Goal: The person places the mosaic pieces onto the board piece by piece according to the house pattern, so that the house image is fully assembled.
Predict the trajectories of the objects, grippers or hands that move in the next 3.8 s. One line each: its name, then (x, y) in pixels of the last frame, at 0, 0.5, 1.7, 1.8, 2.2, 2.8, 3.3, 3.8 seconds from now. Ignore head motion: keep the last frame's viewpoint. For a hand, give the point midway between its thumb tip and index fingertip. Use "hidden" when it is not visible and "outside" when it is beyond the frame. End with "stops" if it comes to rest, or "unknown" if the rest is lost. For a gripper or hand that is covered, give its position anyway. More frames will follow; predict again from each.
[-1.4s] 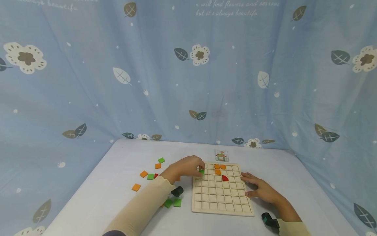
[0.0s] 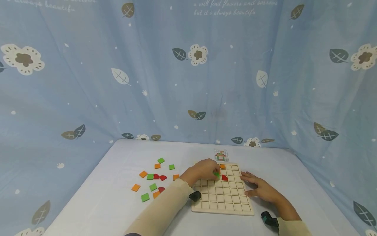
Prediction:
left hand: (218, 180) (219, 181) (198, 177) (195, 176) (183, 175) (171, 172) stops

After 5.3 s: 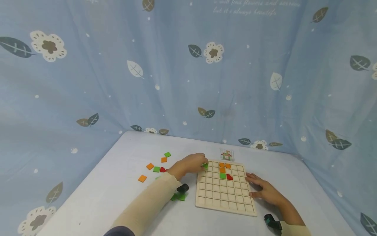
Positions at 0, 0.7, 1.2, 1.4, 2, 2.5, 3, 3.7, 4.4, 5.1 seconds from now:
green square tile: (205, 166) (213, 170) (216, 172) stops
left hand: (205, 170) (214, 174) (216, 176) (217, 177) (217, 177) (217, 176) (218, 178) (211, 173) (189, 168) (170, 172)

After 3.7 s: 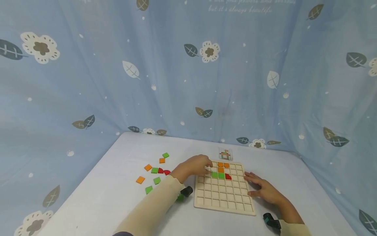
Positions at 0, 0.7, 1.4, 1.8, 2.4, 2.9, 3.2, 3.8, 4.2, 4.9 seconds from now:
red quarter-circle tile: (167, 172) (167, 172) (167, 172) (170, 170) (172, 168) (183, 167) (192, 168) (207, 168) (209, 170) (209, 173)
left hand: (210, 173) (187, 169) (168, 173) (171, 174) (171, 174) (183, 173) (191, 172) (207, 172) (210, 175) (208, 176)

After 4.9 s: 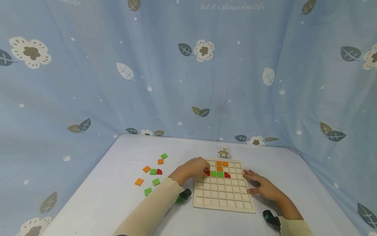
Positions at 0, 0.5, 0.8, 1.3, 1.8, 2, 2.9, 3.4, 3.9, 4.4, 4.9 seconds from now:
red quarter-circle tile: (159, 172) (159, 172) (159, 172) hidden hidden hidden (160, 171) (167, 170) (179, 171) (188, 172) (200, 171)
left hand: (207, 176) (204, 176) (197, 175) (188, 172) (179, 170) (173, 169) (159, 174) (166, 174) (177, 175) (187, 176) (198, 176)

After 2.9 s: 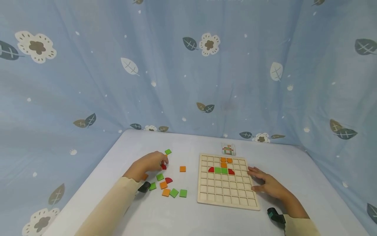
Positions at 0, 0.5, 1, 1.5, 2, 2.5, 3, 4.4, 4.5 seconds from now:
red quarter-circle tile: (164, 167) (171, 166) (183, 167) (192, 168) (203, 168) (216, 171) (227, 174) (239, 178) (239, 178)
left hand: (163, 170) (169, 170) (181, 171) (190, 172) (202, 173) (216, 176) (227, 177) (239, 183) (239, 183)

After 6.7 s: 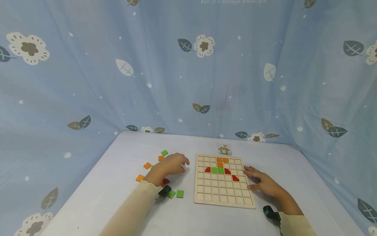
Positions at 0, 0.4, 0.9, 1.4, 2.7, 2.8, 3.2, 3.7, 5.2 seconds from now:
orange square tile: (180, 170) (180, 170) (180, 169) (181, 169) (206, 166) (209, 167) (217, 170) (225, 173) (228, 177)
left hand: (186, 170) (179, 170) (180, 172) (180, 173) (205, 170) (208, 171) (218, 175) (226, 178) (228, 182)

